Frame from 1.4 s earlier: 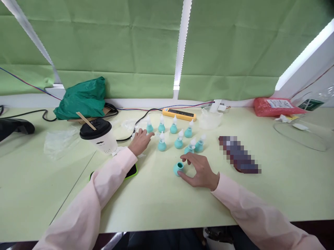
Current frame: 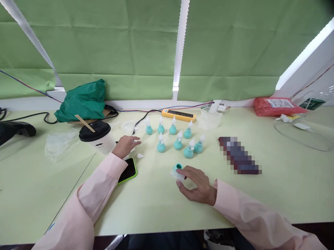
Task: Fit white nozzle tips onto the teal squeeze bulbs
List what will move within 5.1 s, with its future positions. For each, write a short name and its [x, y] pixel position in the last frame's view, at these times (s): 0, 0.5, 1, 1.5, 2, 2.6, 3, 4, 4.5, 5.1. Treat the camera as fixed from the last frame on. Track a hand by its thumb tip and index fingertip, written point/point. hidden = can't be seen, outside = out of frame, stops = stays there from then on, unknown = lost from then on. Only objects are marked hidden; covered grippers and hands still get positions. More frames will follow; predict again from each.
teal squeeze bulb: [178, 169] [178, 169] [178, 169] [178, 169] [178, 169] [178, 169] [178, 169] [178, 169] [178, 169] [163, 165]
clear plastic nozzle connector: [178, 176] [179, 170] [178, 169] [178, 168] [178, 168] [177, 168] [180, 168] [180, 175] [187, 162] [183, 165]
white nozzle tip: hidden [150, 155] [158, 169] [163, 177] [164, 178] [163, 177] [163, 177] [172, 170] [181, 160] [176, 165]
left hand: [141, 142]/[140, 142] [159, 152]/[160, 151] [172, 169]/[174, 167] [171, 171]/[178, 165] [174, 176]/[178, 165] [175, 173]/[177, 160] [175, 175]/[178, 162] [168, 163]/[177, 158] [172, 169]/[173, 161] [165, 169]/[165, 166]
right hand: [180, 182]/[176, 171] [179, 174]/[176, 166] [179, 174]/[175, 169] [180, 171]/[175, 167] [181, 170]/[176, 167] [180, 170]/[176, 168] [178, 176]/[176, 168] [178, 179]/[173, 173] [183, 165]/[181, 159] [182, 169]/[180, 163]

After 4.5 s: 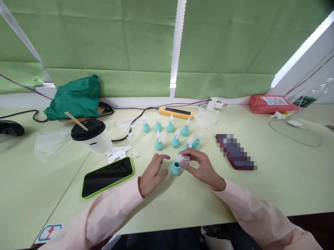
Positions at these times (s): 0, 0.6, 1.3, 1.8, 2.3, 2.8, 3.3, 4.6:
teal squeeze bulb: [176, 169] [161, 164] [159, 166] [161, 168] [162, 169] [163, 171] [166, 169] [154, 168]
clear plastic nozzle connector: [185, 160] [180, 163] [173, 169] [175, 169] [176, 169] [178, 169] [173, 159] [168, 169]
white nozzle tip: [178, 158] [174, 163] hidden hidden hidden [180, 173] [176, 155] [175, 169]
left hand: [170, 168]/[171, 159] [163, 167]/[162, 165] [170, 173]/[170, 167] [172, 177]/[170, 168] [171, 175]/[170, 164] [173, 172]/[173, 165] [170, 161]/[174, 161] [167, 174]/[167, 167]
right hand: [181, 163]/[179, 158] [179, 168]/[178, 161] [179, 173]/[175, 167] [176, 172]/[173, 168] [178, 165]/[176, 169] [178, 168]/[175, 167] [167, 182]/[172, 185] [178, 174]/[179, 174]

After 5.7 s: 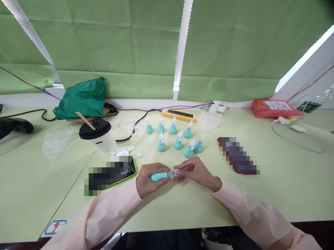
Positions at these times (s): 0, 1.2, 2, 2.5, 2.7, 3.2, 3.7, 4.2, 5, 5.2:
teal squeeze bulb: [159, 176] [186, 175] [208, 139] [208, 140] [207, 140] [205, 136] stops
teal squeeze bulb: [161, 147] [161, 147] [158, 142] [158, 142] [158, 142] [158, 142] [158, 142] [158, 147] [184, 179] [189, 172]
clear plastic nozzle connector: [173, 174] [198, 162] hidden hidden hidden hidden hidden hidden hidden hidden
white nozzle tip: [177, 172] [204, 154] hidden hidden hidden hidden hidden hidden hidden hidden
white nozzle tip: [161, 136] [161, 136] [158, 132] [158, 132] [158, 132] [158, 132] [158, 132] [163, 146] [173, 174] [164, 156]
clear plastic nozzle connector: hidden hidden hidden hidden hidden hidden hidden hidden [178, 177] [181, 166]
left hand: [170, 178]/[172, 173] [163, 162]/[160, 147] [161, 139]/[159, 131] [150, 141]/[147, 130] [152, 142]/[152, 133] [169, 148]/[175, 139] [160, 135]/[159, 131] [162, 146]/[160, 147] [175, 162]/[167, 177] [168, 156]/[166, 162]
right hand: [178, 175]/[173, 171] [200, 156]/[199, 156] [210, 132]/[213, 133] [210, 132]/[212, 138] [208, 131]/[210, 138] [207, 132]/[207, 130] [208, 137]/[212, 127] [180, 169]/[177, 158] [175, 180]/[177, 181] [179, 175]/[181, 175]

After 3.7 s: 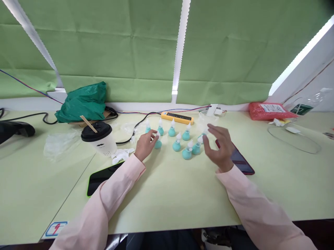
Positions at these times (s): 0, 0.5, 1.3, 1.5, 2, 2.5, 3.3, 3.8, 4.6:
teal squeeze bulb: [158, 144] [158, 149] [183, 180] [187, 173] [183, 172] [181, 174] [184, 168] [179, 182] [172, 156]
white nozzle tip: [158, 135] [162, 148] [172, 175] [163, 158] hidden hidden hidden [162, 159] hidden
clear plastic nozzle connector: hidden hidden [177, 178] [180, 167] [175, 168] [174, 169] [176, 163] [170, 178] [162, 165]
left hand: [159, 138]/[158, 133] [161, 148]/[159, 149] [174, 163]/[166, 178] [167, 158]/[165, 164] [173, 170]/[177, 163] [173, 168]/[173, 171] [166, 165]/[167, 168] [176, 174]/[169, 183] [162, 169]/[164, 165]
right hand: [204, 139]/[208, 130] [178, 170]/[175, 159] [174, 181]/[176, 182] [178, 176]/[179, 176] [176, 173]/[174, 168] [178, 174]/[172, 166] [178, 170]/[175, 166] [171, 187]/[173, 187] [170, 159]/[168, 155]

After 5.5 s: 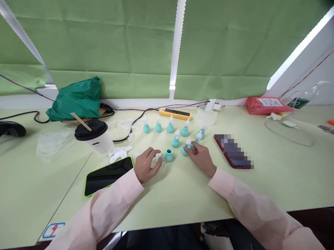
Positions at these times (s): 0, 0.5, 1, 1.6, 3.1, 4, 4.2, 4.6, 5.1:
teal squeeze bulb: [185, 150] [186, 181] [192, 170] [185, 169] [186, 172] [186, 172] [185, 171] [190, 168] [186, 172]
white nozzle tip: [188, 142] [172, 176] [149, 144] hidden [153, 150] stops
clear plastic nozzle connector: hidden [178, 179] [183, 166] [173, 166] [174, 167] [174, 169] [173, 166] [176, 162] [172, 167]
left hand: [161, 159]/[161, 154] [173, 172]/[167, 182] [151, 147]/[149, 150] [167, 165]/[171, 155] [169, 171]/[172, 169] [170, 170]/[173, 170] [170, 166]/[172, 166] [157, 156]/[157, 156] [161, 158]/[161, 155]
right hand: [187, 148]/[188, 147] [178, 182]/[173, 178] [183, 172]/[176, 162] [179, 172]/[178, 166] [180, 174]/[179, 169] [179, 173]/[179, 170] [179, 172]/[178, 168] [184, 170]/[182, 164] [179, 177]/[179, 168]

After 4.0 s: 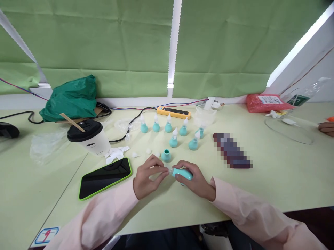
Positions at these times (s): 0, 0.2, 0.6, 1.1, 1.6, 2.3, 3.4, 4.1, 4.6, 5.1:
teal squeeze bulb: [183, 174] [182, 173] [187, 170] [183, 174] [180, 176] [185, 168] [180, 154] stops
teal squeeze bulb: [193, 144] [193, 144] [193, 144] [193, 144] [193, 144] [193, 144] [193, 144] [196, 138] [183, 181] [184, 168]
clear plastic nozzle connector: [171, 171] [170, 167] [173, 163] [169, 169] [166, 174] [156, 171] [147, 156] [147, 157] stops
white nozzle tip: [198, 135] [198, 135] [198, 135] [198, 135] [198, 135] [198, 135] [198, 135] [203, 138] [167, 178] [160, 167]
left hand: [167, 172]/[170, 172] [166, 168]/[169, 168] [154, 156]/[154, 157] [158, 160]/[158, 156] [164, 163]/[163, 180] [157, 158]/[155, 173] [151, 155]/[148, 149] [158, 166]/[158, 161] [167, 167]/[163, 185] [163, 167]/[163, 161]
right hand: [176, 175]/[177, 171] [176, 173]/[176, 170] [181, 171]/[179, 165] [176, 179]/[176, 169] [172, 180]/[173, 175] [182, 173]/[181, 166] [182, 157]/[187, 155] [197, 142]/[198, 136] [173, 183]/[169, 176] [180, 167]/[172, 158]

